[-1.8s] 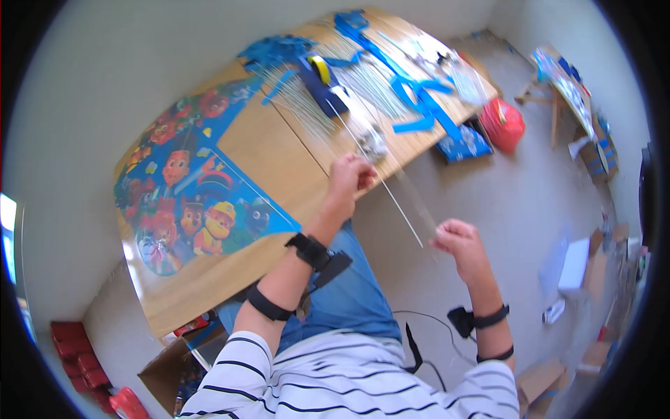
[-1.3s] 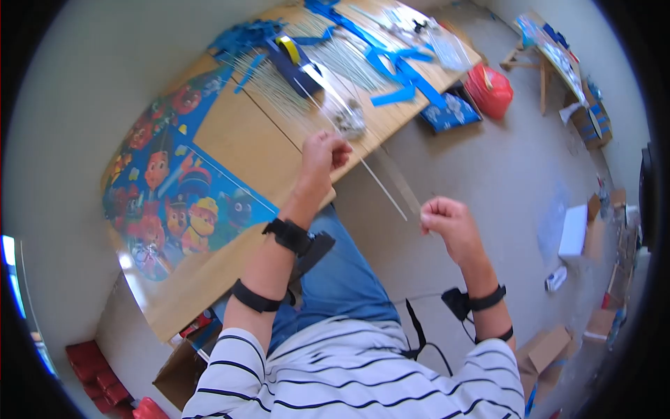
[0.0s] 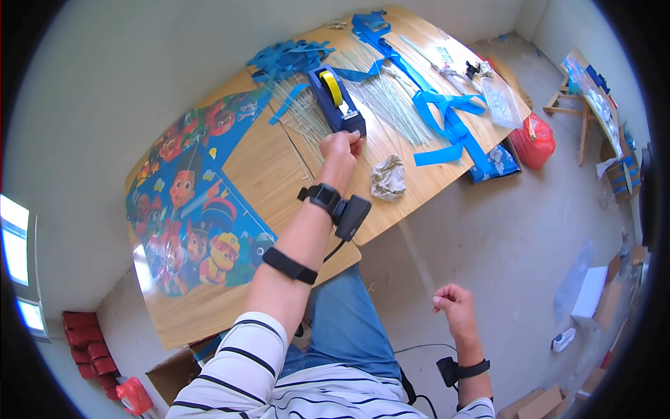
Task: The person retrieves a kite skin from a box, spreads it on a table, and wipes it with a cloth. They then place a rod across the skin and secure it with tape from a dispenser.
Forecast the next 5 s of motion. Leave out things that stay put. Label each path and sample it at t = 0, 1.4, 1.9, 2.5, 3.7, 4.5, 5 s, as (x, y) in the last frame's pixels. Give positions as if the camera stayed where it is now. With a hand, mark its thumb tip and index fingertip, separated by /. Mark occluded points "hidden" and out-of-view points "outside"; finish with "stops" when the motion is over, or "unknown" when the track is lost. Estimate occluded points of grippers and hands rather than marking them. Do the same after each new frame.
strip of clear tape: (406, 233) (170, 324) (169, 274) (164, 269) (203, 238) (218, 233) (223, 231)
left hand: (357, 129)/(351, 129) (77, 299)/(75, 296) (80, 229)/(78, 225) (76, 215)/(77, 211) (120, 162)/(118, 159) (164, 157)/(162, 155) (173, 158)/(171, 155)
right hand: (436, 299)/(437, 296) (301, 323)/(301, 321) (291, 286)/(286, 280) (276, 286)/(276, 282) (298, 271)/(298, 268) (303, 265)/(302, 264) (303, 263)/(302, 263)

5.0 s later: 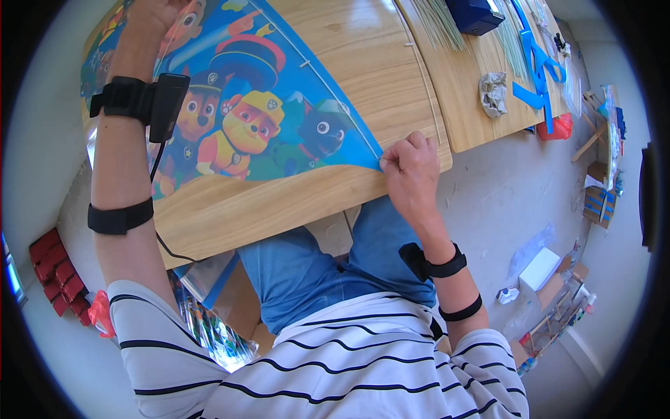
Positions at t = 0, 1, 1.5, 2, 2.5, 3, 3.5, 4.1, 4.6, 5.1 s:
strip of clear tape: (274, 89) (278, 87) (291, 103) (320, 247) (344, 302) (350, 307) (347, 307) (352, 302) (359, 308) (395, 313)
left hand: outside outside (119, 7)/outside outside outside outside outside outside outside outside
right hand: (389, 160)/(391, 161) (391, 162)/(391, 161) (391, 167)/(391, 163) (400, 176)/(393, 164) (401, 169)/(390, 160) (400, 155)/(391, 148) (405, 149)/(396, 145) (391, 138)/(405, 145) (385, 140)/(405, 134) (384, 136)/(410, 121)

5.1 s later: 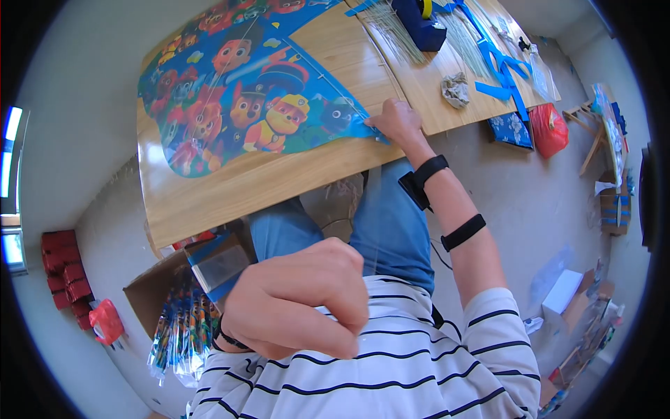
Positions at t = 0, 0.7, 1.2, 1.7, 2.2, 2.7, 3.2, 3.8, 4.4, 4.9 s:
strip of clear tape: (372, 215) (412, 236) (402, 255) (389, 290) (362, 287) (320, 266) (330, 219) (323, 230) (322, 232) (330, 229)
left hand: (349, 343)/(359, 347) (452, 381)/(455, 380) (397, 395)/(414, 392) (366, 387)/(380, 383) (348, 390)/(353, 380) (224, 368)/(179, 352) (137, 182)/(130, 189) (220, 228)/(215, 227) (237, 237)/(232, 237) (239, 237)/(231, 236)
right hand: (368, 123)/(387, 113) (369, 124)/(386, 118) (374, 122)/(385, 123) (385, 203)/(380, 195) (381, 224)/(378, 222) (387, 206)/(388, 206) (425, 201)/(428, 201) (435, 220)/(439, 216) (423, 215)/(426, 212) (418, 213)/(421, 212)

